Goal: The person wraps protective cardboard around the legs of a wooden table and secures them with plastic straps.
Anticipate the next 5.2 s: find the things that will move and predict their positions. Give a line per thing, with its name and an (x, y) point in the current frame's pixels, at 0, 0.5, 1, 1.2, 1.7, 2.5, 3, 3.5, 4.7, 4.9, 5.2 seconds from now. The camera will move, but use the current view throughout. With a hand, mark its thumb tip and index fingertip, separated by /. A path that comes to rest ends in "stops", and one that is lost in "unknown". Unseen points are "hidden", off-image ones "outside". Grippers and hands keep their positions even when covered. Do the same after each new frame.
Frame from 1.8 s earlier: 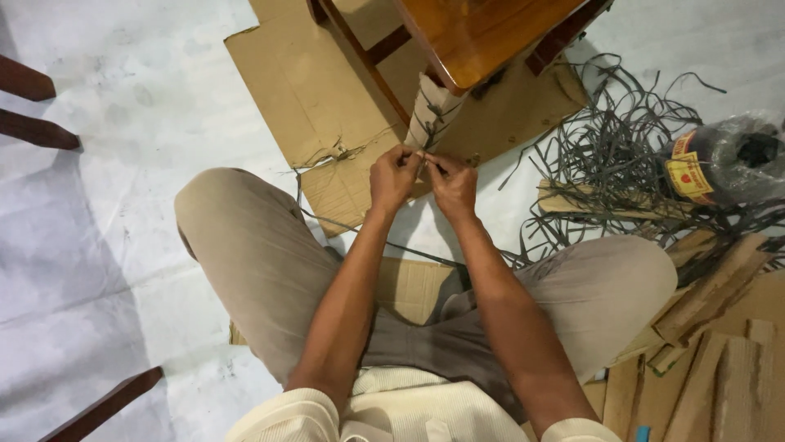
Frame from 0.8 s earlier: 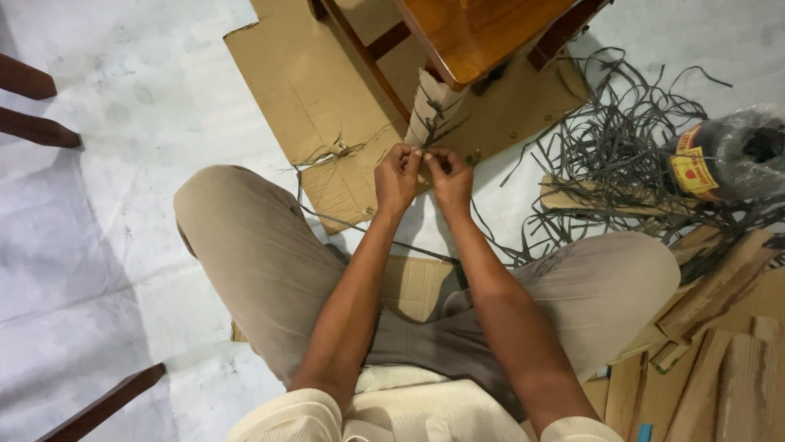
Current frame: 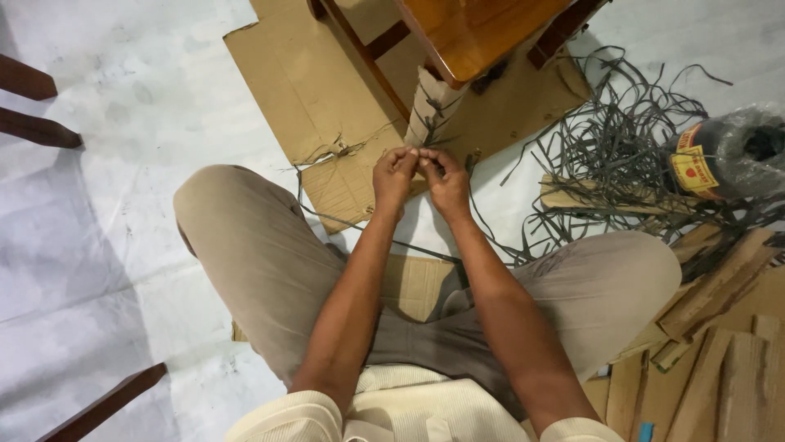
short black plastic strap: (518, 162) (518, 162) (518, 162) (518, 162) (518, 162) (518, 162) (518, 162) (519, 158) (469, 179) (452, 200) (435, 202)
left hand: (413, 152)/(416, 150) (409, 146)/(411, 146) (412, 143)/(414, 144) (413, 144)/(414, 143) (417, 143)/(419, 144) (411, 162)/(414, 167) (434, 191)/(431, 191) (438, 199)/(436, 200) (443, 214)/(444, 212) (439, 217)/(440, 215) (408, 180)/(406, 173)
right hand: (424, 161)/(423, 153) (423, 159)/(427, 157) (425, 168)/(429, 168) (425, 170)/(428, 170) (422, 173)/(424, 173) (424, 183)/(424, 182) (458, 188)/(464, 186) (489, 186)/(503, 175) (455, 183)/(447, 185) (464, 174)/(456, 178) (472, 160)/(471, 152)

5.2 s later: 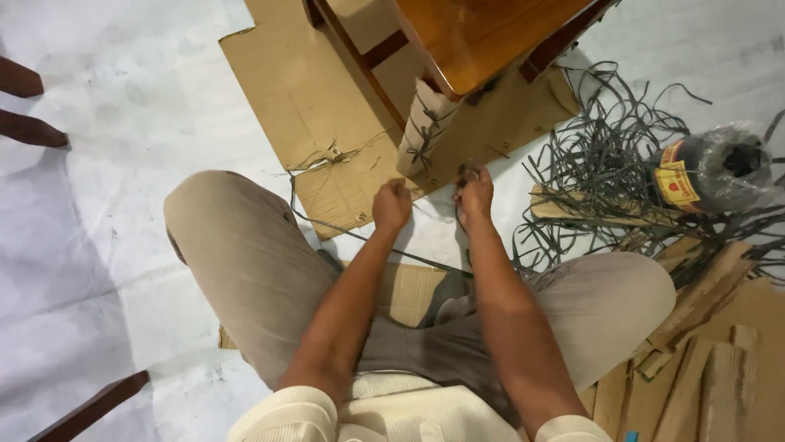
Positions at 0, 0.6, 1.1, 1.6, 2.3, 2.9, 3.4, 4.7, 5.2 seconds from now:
short black plastic strap: (432, 211) (407, 159) (404, 163) (410, 168) (436, 154) (416, 182) (412, 185) (411, 173) (411, 170)
left hand: (404, 188)/(403, 181) (391, 146)/(382, 125) (389, 159)/(386, 141) (392, 158)/(391, 155) (395, 168)/(392, 167) (409, 176)/(409, 179) (413, 179)/(413, 182) (409, 176)/(405, 179) (406, 170)/(411, 176)
right hand: (468, 171)/(467, 163) (430, 157)/(428, 155) (416, 165)/(413, 142) (423, 163)/(422, 154) (449, 157)/(454, 162) (426, 183)/(427, 181) (409, 194)/(410, 190) (417, 178)/(417, 172) (415, 173)/(416, 172)

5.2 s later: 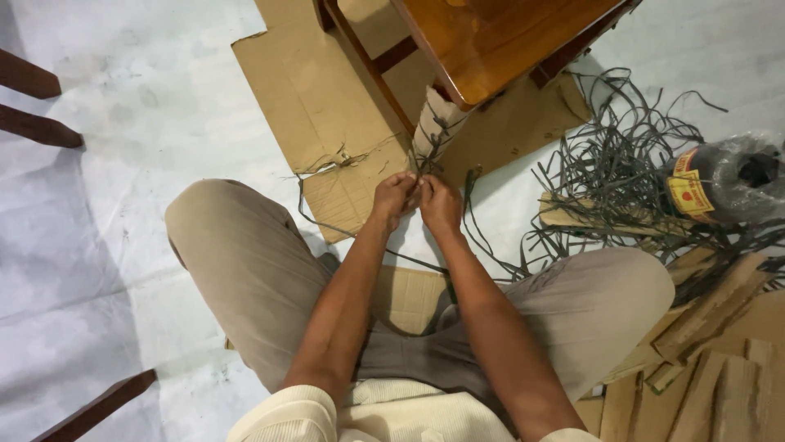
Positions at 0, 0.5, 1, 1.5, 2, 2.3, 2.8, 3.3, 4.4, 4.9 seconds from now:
left hand: (414, 175)/(418, 181) (413, 177)/(416, 177) (411, 184)/(406, 184) (406, 180)/(401, 184) (399, 177)/(395, 177) (402, 176)/(396, 177) (401, 176)/(401, 172) (412, 187)/(413, 181) stops
right hand: (422, 179)/(423, 178) (422, 178)/(424, 175) (421, 185)/(420, 177) (435, 179)/(436, 177) (444, 182)/(445, 177) (450, 175)/(451, 172) (445, 184)/(448, 173) (427, 184)/(424, 176) stops

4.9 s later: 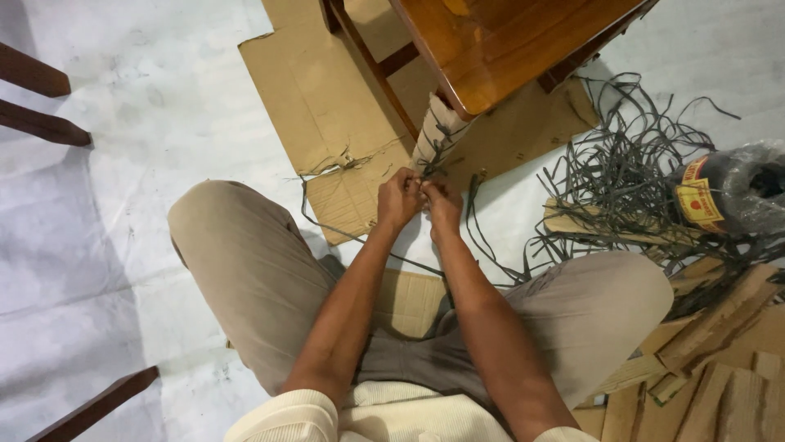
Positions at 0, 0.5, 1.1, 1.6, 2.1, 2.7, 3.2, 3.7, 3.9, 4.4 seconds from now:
short black plastic strap: (422, 178) (421, 176) (422, 177) (424, 177) (425, 177) (429, 179) (445, 162) stops
short black plastic strap: hidden hidden hidden hidden hidden hidden hidden (565, 203) (557, 202) (513, 195)
left hand: (417, 179)/(416, 177) (413, 176)/(413, 178) (414, 174)/(413, 172) (415, 171)/(415, 169) (417, 173)/(418, 170) (423, 179)/(421, 179) (445, 201)/(440, 198) (461, 213)/(459, 210) (460, 212)/(459, 211) (452, 208)/(451, 198)
right hand: (426, 184)/(426, 183) (424, 186)/(420, 180) (420, 187)/(421, 185) (422, 192)/(422, 194) (416, 195)/(421, 194) (425, 204)/(427, 200) (488, 204)/(494, 202) (526, 195)/(538, 188) (523, 196)/(532, 192) (468, 197)/(465, 193)

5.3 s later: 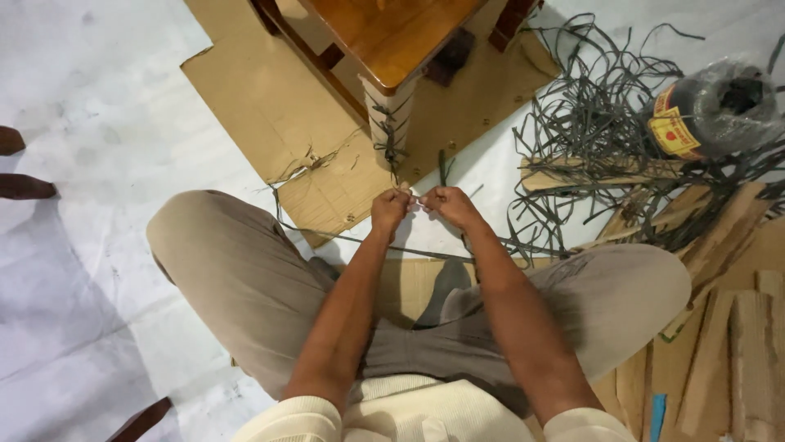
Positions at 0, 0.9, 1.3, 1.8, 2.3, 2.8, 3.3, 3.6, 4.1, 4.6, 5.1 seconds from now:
short black plastic strap: (420, 200) (431, 180) (408, 159) (396, 159) (398, 168) (405, 177) stops
left hand: (407, 193)/(411, 199) (387, 155)/(386, 150) (388, 148)/(393, 143) (385, 155)/(383, 151) (385, 169)/(381, 173) (399, 182)/(399, 181) (404, 183)/(405, 182) (405, 186)/(404, 182) (409, 190)/(407, 191) (406, 191)/(403, 192) (389, 172)/(399, 178)
right hand: (422, 199)/(424, 204) (467, 147)/(464, 147) (426, 140)/(423, 140) (432, 149)/(433, 148) (429, 164)/(433, 159) (416, 179)/(418, 178) (404, 194)/(405, 192) (413, 184)/(415, 184) (407, 180)/(410, 181) stops

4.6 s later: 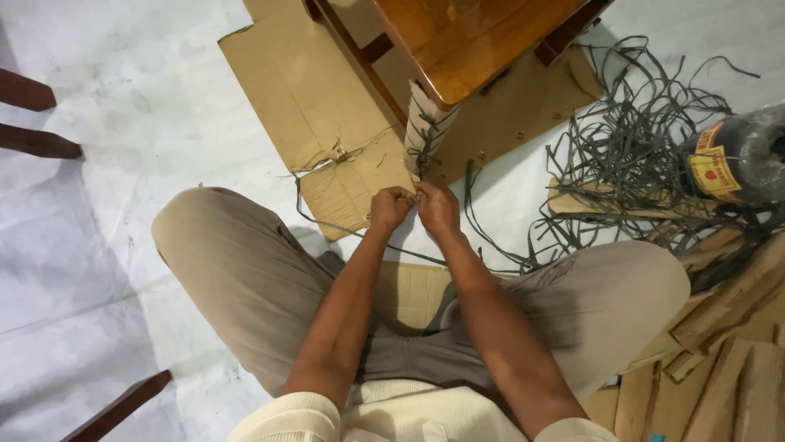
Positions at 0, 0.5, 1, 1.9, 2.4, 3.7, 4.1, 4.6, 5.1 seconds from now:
left hand: (413, 197)/(410, 198) (399, 176)/(408, 183) (407, 183)/(415, 188) (398, 179)/(396, 184) (394, 182)/(390, 185) (405, 188)/(408, 185) (400, 175)/(401, 176) (386, 164)/(405, 179) (403, 177)/(402, 179)
right hand: (421, 191)/(416, 184) (418, 190)/(418, 187) (419, 188)/(420, 189) (425, 187)/(429, 181) (443, 180)/(447, 183) (420, 189)/(416, 179) (413, 182)/(412, 179) (413, 185)/(413, 177) (411, 184)/(413, 187)

